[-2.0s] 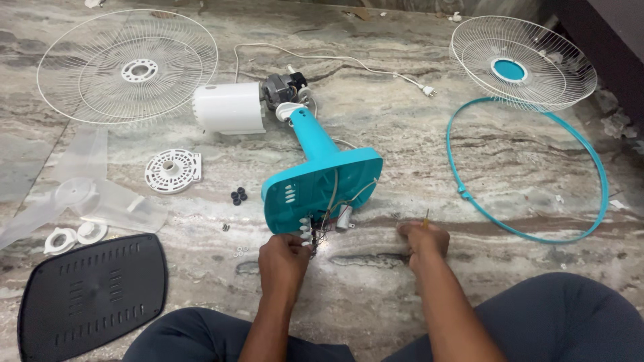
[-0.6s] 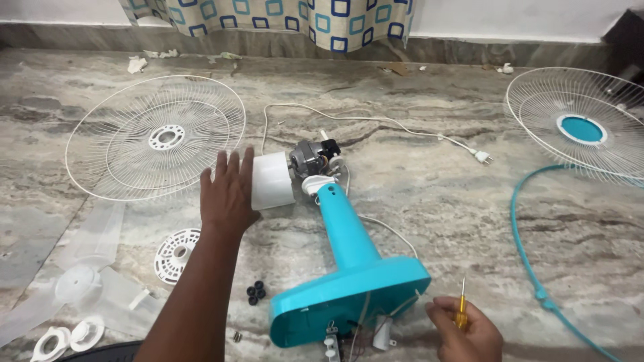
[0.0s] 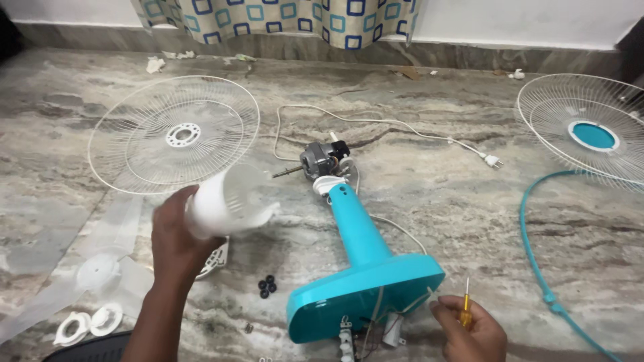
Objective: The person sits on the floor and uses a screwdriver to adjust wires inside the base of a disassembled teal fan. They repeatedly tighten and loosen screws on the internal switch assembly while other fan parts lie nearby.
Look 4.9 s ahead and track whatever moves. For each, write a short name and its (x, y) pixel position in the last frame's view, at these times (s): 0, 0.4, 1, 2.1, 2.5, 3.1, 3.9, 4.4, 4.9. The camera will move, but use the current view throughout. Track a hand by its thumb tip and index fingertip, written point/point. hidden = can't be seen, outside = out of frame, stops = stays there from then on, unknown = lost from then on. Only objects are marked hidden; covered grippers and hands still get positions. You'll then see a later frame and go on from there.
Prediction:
white plastic motor cover: (231, 201) (229, 237) outside outside outside outside outside (176, 225) (178, 197)
yellow-handled screwdriver: (466, 306) (464, 307) (461, 344) hidden hidden hidden outside outside outside
left hand: (224, 237)/(196, 189) (228, 254)/(199, 201) outside/(178, 328) outside outside outside (226, 306)/(141, 265) (224, 237)/(169, 221) (220, 232)/(160, 211)
right hand: (434, 306)/(441, 303) (431, 309)/(436, 306) (434, 350)/(430, 343) outside outside outside outside unknown

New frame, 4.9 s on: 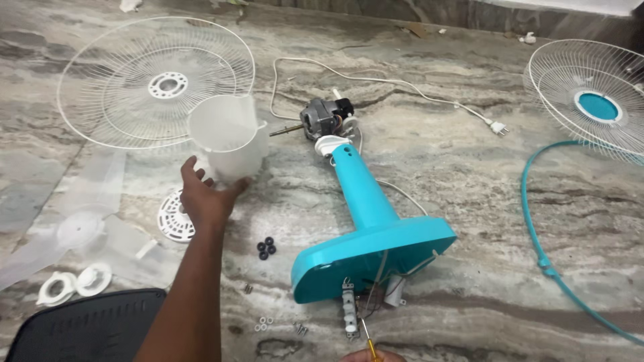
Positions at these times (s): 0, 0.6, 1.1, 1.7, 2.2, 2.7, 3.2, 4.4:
white plastic motor cover: (228, 137) (224, 174) stops
yellow-handled screwdriver: (370, 345) (373, 325) (377, 327) (372, 347) stops
left hand: (248, 182)/(193, 161) (274, 271)/(270, 267) outside/(349, 349) (241, 286)/(240, 278) (250, 281)/(251, 275) (246, 277)/(242, 268) (255, 286)/(253, 277) (251, 282)/(245, 272)
right hand: (355, 351)/(347, 357) (355, 338)/(348, 333) (357, 346)/(354, 335) (349, 361)/(345, 353) stops

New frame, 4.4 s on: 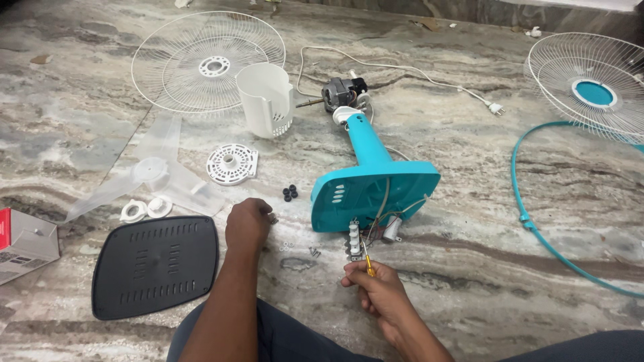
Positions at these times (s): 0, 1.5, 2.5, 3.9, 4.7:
yellow-handled screwdriver: (368, 262) (410, 239) (407, 232) (399, 227) (395, 213)
push-button switch assembly: (354, 239) (351, 239) (351, 233) (368, 217) (363, 207)
left hand: (273, 217)/(269, 210) (346, 247)/(342, 237) (358, 244)/(346, 216) (318, 202)/(294, 201) (317, 209)/(325, 180)
right hand: (352, 275)/(349, 271) (410, 255)/(398, 246) (393, 238)/(397, 231) (368, 226)/(374, 213) (359, 213)/(367, 204)

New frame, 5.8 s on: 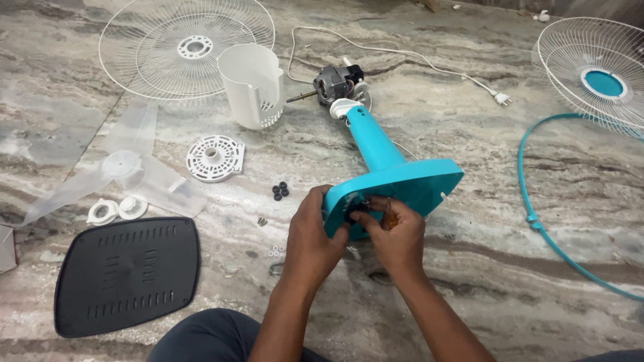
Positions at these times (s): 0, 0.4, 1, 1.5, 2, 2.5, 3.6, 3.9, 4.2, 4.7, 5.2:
yellow-handled screwdriver: (389, 214) (389, 214) (387, 215) (389, 213) (387, 214) (382, 217) (377, 219) (375, 221) (376, 220) (377, 225) (386, 230)
left hand: (344, 227)/(333, 193) (351, 220)/(335, 195) (343, 221)/(331, 191) (345, 218)/(332, 190) (343, 219)/(331, 192) (341, 219)/(326, 192) (332, 218)/(319, 210) (333, 220)/(320, 208) (334, 223)/(319, 209) (341, 222)/(318, 203) (345, 223)/(313, 198)
right hand: (353, 213)/(366, 204) (356, 211)/(368, 203) (354, 216)/(364, 206) (354, 216)/(361, 209) (353, 216)/(359, 210) (349, 228)/(359, 210) (351, 226)/(359, 216) (353, 224)/(360, 216) (355, 223)/(361, 215) (352, 223)/(363, 206) (359, 232)/(372, 211)

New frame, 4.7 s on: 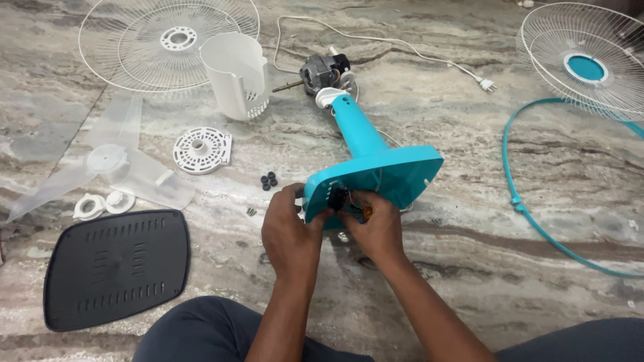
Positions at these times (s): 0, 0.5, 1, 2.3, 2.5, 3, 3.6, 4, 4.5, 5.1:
yellow-handled screwdriver: (364, 212) (373, 217) (414, 213) (451, 203) (465, 199) (436, 206) (453, 199) (435, 201) (389, 192) (385, 189)
left hand: (328, 210)/(304, 191) (332, 211)/(300, 186) (331, 216)/(298, 194) (328, 222)/(303, 198) (331, 221)/(304, 198) (329, 219)/(306, 196) (331, 209)/(300, 180) (339, 203)/(303, 171) (335, 192)/(312, 169) (335, 194)/(309, 180)
right hand: (339, 211)/(350, 194) (347, 219)/(358, 198) (387, 211)/(387, 209) (430, 210)/(429, 207) (445, 207)/(447, 205) (433, 215)/(433, 215) (440, 203)/(443, 202) (412, 194)/(413, 194) (350, 190)/(351, 189) (348, 192)/(350, 192)

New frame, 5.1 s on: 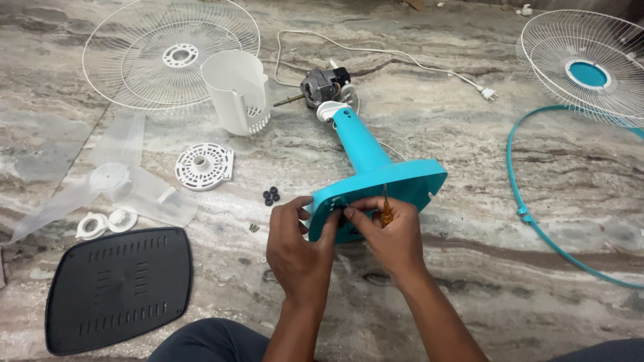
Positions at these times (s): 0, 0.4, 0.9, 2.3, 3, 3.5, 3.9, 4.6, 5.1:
yellow-handled screwdriver: (386, 207) (385, 208) (383, 209) (358, 222) (358, 223) (370, 224) (361, 220) stops
left hand: (335, 214)/(308, 200) (336, 214)/(309, 200) (335, 214)/(309, 202) (334, 213)/(309, 205) (334, 218)/(311, 202) (336, 231)/(314, 199) stops
right hand: (348, 211)/(350, 210) (347, 210)/(349, 208) (347, 209)/(349, 207) (343, 212)/(350, 210) (342, 217)/(353, 218) stops

